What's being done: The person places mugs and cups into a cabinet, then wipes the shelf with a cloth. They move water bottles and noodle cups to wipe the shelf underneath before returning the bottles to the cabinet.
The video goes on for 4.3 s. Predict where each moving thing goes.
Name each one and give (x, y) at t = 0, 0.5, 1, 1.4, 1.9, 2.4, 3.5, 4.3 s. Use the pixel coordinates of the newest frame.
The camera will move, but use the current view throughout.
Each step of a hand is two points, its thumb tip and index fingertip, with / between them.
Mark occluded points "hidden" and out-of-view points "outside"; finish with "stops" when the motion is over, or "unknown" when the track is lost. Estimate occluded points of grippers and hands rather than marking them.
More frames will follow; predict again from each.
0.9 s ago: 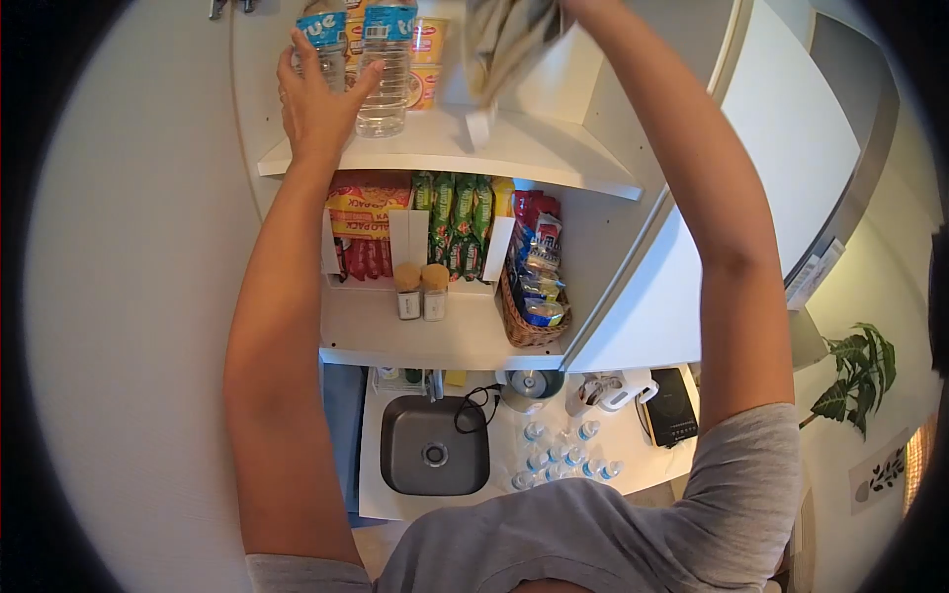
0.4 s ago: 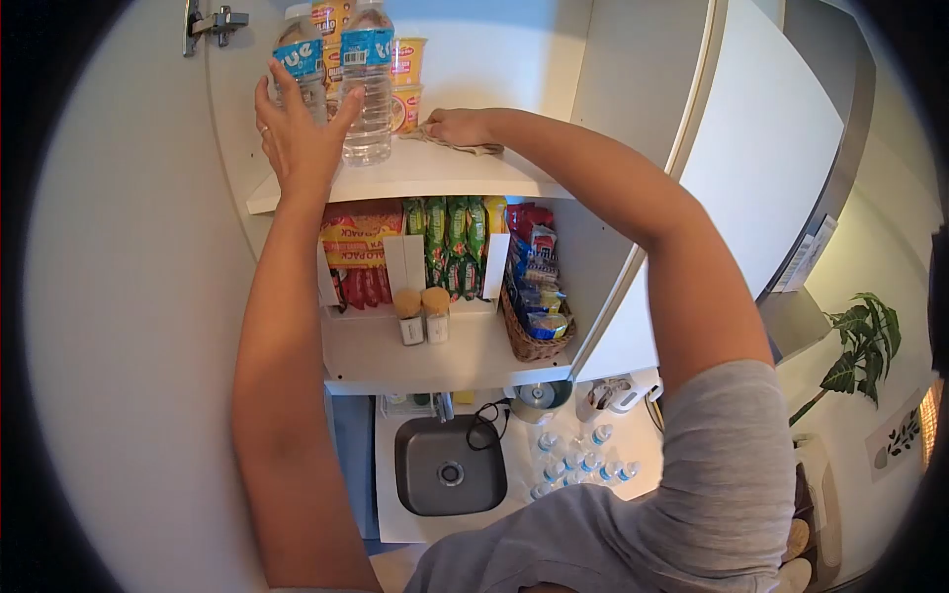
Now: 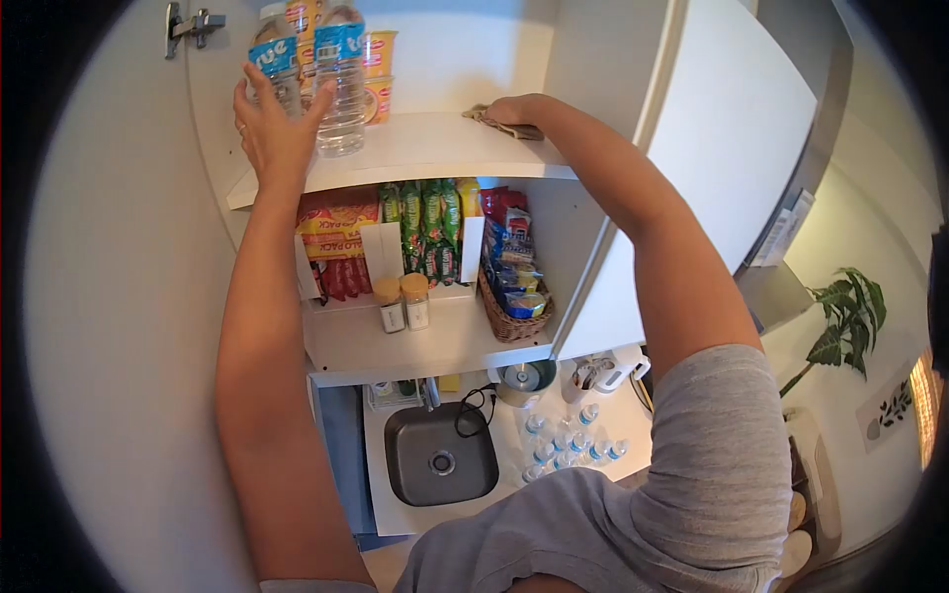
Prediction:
beige cleaning cloth: (504, 125) (543, 158) (475, 153) (518, 133) (401, 157) (374, 36) (542, 51) (651, 54)
clear water bottle with blue label: (276, 71) (290, 112) (281, 85) (278, 77) (276, 78) (275, 75) (511, 70) (538, 76)
clear water bottle with blue label: (340, 79) (340, 79) (340, 79) (340, 79) (340, 79) (324, 78) (527, 72) hidden
left hand: (335, 84)/(248, 62) (327, 92)/(248, 68) (330, 87)/(236, 75) (333, 89)/(233, 78) (333, 89)/(236, 79) (292, 97)/(233, 83) (522, 106)/(483, 83) (546, 114)/(502, 80)
right hand: (479, 119)/(491, 131) (490, 140)/(516, 152) (444, 149)/(461, 158) (491, 128)/(509, 145) (387, 151)/(383, 154) (317, 5)/outside (519, 13)/(530, 16) outside

